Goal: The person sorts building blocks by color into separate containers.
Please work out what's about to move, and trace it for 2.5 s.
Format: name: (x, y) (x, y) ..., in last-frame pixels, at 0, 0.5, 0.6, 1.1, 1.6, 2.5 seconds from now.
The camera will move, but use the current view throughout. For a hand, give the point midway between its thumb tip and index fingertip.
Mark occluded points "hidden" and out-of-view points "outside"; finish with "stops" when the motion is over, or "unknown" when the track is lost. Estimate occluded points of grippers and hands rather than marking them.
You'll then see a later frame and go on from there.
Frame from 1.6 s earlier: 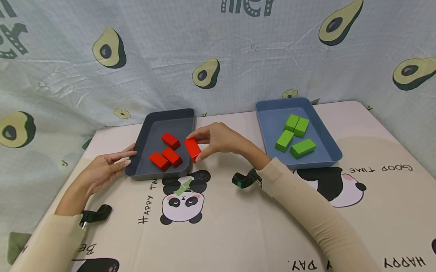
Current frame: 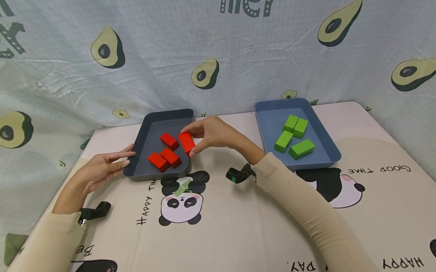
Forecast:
red rectangular block: (187, 143) (185, 142) (185, 142) (183, 142) (180, 141) (176, 145)
right hand: (183, 145) (182, 144) (181, 144) (179, 144) (176, 144) (174, 146)

